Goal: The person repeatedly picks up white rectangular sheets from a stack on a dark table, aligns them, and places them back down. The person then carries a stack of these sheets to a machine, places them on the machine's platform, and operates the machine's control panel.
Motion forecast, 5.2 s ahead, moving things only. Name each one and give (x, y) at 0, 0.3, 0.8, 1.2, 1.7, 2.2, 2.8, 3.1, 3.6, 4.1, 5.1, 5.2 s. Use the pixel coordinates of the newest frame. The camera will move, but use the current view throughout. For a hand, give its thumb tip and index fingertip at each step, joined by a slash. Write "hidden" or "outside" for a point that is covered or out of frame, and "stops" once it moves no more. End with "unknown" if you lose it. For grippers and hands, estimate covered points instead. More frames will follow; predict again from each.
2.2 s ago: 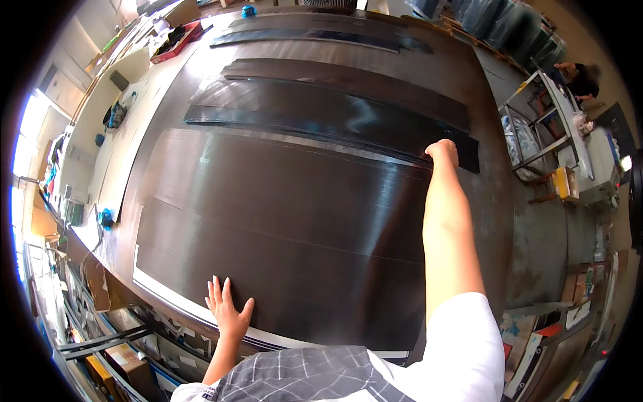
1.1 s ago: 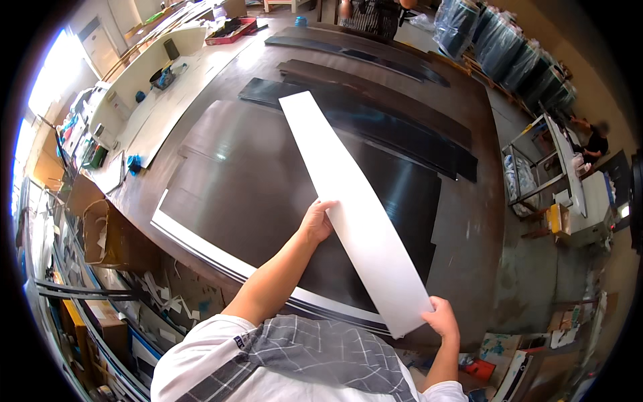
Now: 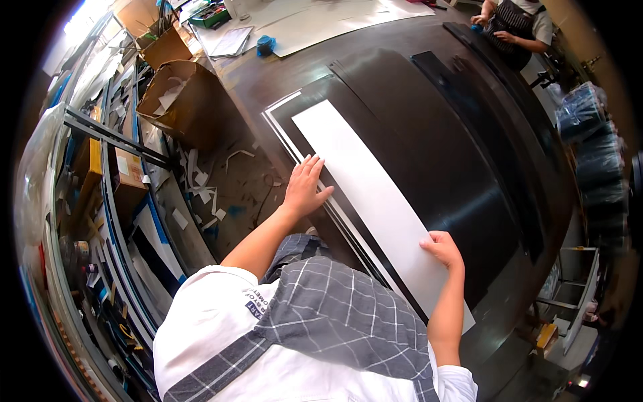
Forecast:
long white sheet with glossy dark back: (377, 201) (360, 192) (360, 192) (360, 191) (358, 193) (357, 193) (357, 193) (357, 199) (374, 213) (385, 228) (374, 231) (381, 232)
left hand: (330, 187)/(321, 158) (324, 186)/(311, 157) (324, 186)/(313, 156) (323, 186)/(314, 156) (320, 181)/(312, 156) (313, 174)/(311, 154) (313, 173)/(311, 155) (312, 173)/(311, 155) (308, 170)/(308, 152) (309, 167)/(310, 151) unknown
right hand: (422, 244)/(423, 246) (404, 229)/(405, 232) (405, 228)/(405, 230) (405, 227)/(404, 229) (404, 228)/(405, 230) (404, 228)/(403, 230) (405, 229)/(403, 230) (404, 228)/(405, 232) (431, 271)/(436, 270) (413, 267)/(436, 258) (437, 308)/(455, 319) (440, 311)/(456, 320)

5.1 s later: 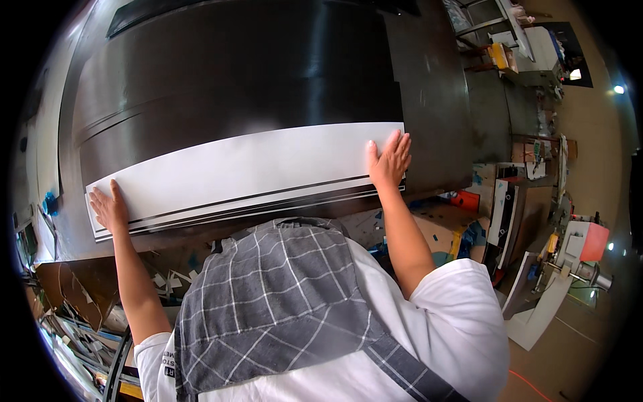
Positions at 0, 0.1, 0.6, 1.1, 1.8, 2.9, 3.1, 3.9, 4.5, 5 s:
long white sheet with glossy dark back: (246, 164) (244, 165) (211, 182) hidden hidden hidden hidden hidden hidden hidden
stack of black and white sheets: (241, 143) (241, 143) (241, 143) (229, 141) (238, 149) (245, 150) (243, 141) (257, 198) (260, 196) (272, 188)
right hand: (372, 144)/(400, 132) (378, 143)/(403, 131) (376, 156)/(402, 144) (402, 138)/(416, 145) (400, 139)/(407, 153) (407, 166)/(405, 160) (425, 160)/(425, 155) (426, 156)/(424, 161) (445, 162)/(441, 149) (452, 159)/(447, 136)

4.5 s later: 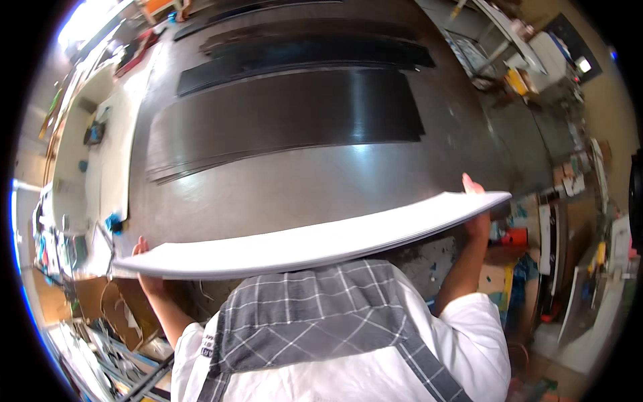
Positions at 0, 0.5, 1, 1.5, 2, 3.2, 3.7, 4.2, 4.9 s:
stack of black and white sheets: (316, 244) (334, 237) (327, 233) (327, 231) (284, 234) (388, 213) (395, 208) (396, 205) (370, 218)
left hand: (138, 254)/(139, 243) (135, 267)/(137, 256) (118, 260)/(119, 248) (120, 271)/(123, 250) (148, 243)/(145, 227) (297, 215)/(286, 202) (373, 217)/(368, 198) (438, 181)/(430, 170) (339, 276)/(341, 280)
right hand: (473, 191)/(468, 181) (476, 185)/(469, 167) (494, 179)/(485, 171) (497, 196)/(481, 179) (471, 180)/(473, 172) (482, 196)/(484, 201) (491, 230)/(484, 232) (476, 232)/(468, 226) (478, 243)/(470, 236)

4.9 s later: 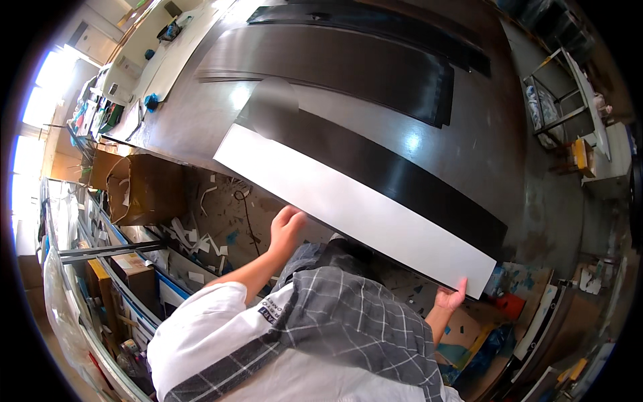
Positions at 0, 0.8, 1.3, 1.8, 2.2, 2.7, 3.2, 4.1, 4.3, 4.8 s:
stack of black and white sheets: (367, 186) (413, 229) (490, 223) (534, 240) (545, 240) (560, 256) (551, 304) (530, 360) (535, 360) (536, 355)
large brown mat: hidden hidden (596, 326) (596, 326) (596, 326) (596, 326) (596, 326) (596, 326) (596, 326) (567, 334)
left hand: (302, 214)/(303, 220) (331, 233)/(334, 225) (399, 206)/(394, 196) (529, 173)/(526, 172) (557, 161)/(553, 163) (602, 188)/(600, 190) (607, 273)/(604, 276) (572, 347)/(569, 348) (584, 337)/(582, 333) (589, 329)/(591, 324)
right hand: (466, 278)/(461, 267) (513, 302)/(512, 293) (555, 293)/(555, 287) (580, 326)/(582, 319) (577, 310)/(577, 307) (576, 317)/(572, 319) (560, 327)/(554, 329) (536, 353)/(533, 353) (547, 344)/(543, 342) (555, 324)/(553, 320)

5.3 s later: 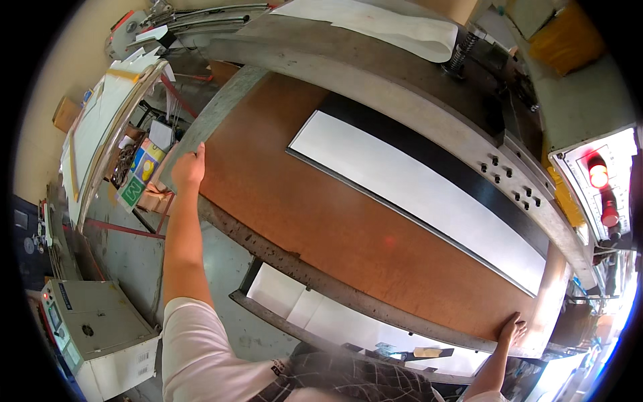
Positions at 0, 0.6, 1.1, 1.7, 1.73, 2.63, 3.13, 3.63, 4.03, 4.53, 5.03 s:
stack of black and white sheets: (430, 179) (430, 179) (430, 179) (430, 179) (430, 179) (430, 179) (429, 187) (432, 189) (449, 201) (460, 197) (467, 204)
large brown mat: (377, 211) (451, 258) (441, 255) (422, 253) (422, 253) (410, 240) stops
left hand: (202, 144)/(195, 160) (223, 176)/(206, 168) (285, 213)/(268, 191) (282, 215)/(262, 190) (282, 215)/(262, 190) (284, 214)/(263, 197) (310, 174)/(305, 183) (313, 178)/(319, 189) (319, 171)/(323, 185) (326, 159)/(326, 169) (329, 263)/(328, 258)
right hand: (517, 313)/(525, 323) (528, 324)/(529, 331) (542, 316)/(543, 328) (538, 334)/(530, 342) (538, 335)/(531, 343) (537, 324)/(542, 325) (520, 280)/(525, 279) (534, 304)/(512, 303) (530, 294)/(509, 292) (529, 279)/(512, 279) (468, 325)/(481, 319)

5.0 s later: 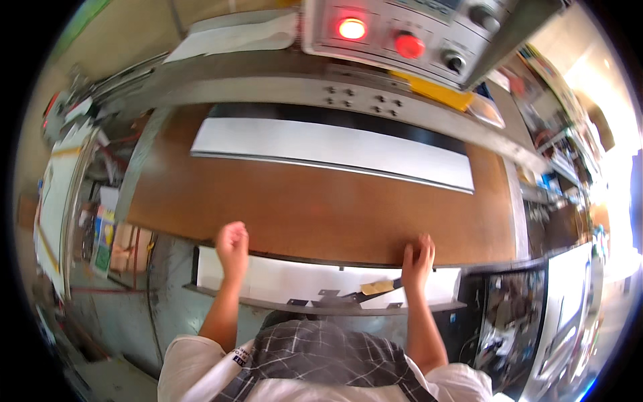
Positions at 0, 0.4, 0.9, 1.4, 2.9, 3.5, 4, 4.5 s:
dark grey control knob: (485, 17) (485, 17) (485, 17) (485, 17) (485, 17) (525, 32) (538, 41) (559, 50)
left hand: (244, 231)/(242, 227) (287, 285)/(283, 289) (285, 296)/(285, 302) (283, 298)/(281, 305) (289, 281)/(285, 284) (290, 272)/(285, 273) stops
right hand: (411, 247)/(421, 237) (385, 286)/(388, 292) (398, 297)/(397, 312) (398, 297)/(397, 312) (390, 276)/(392, 283) unknown

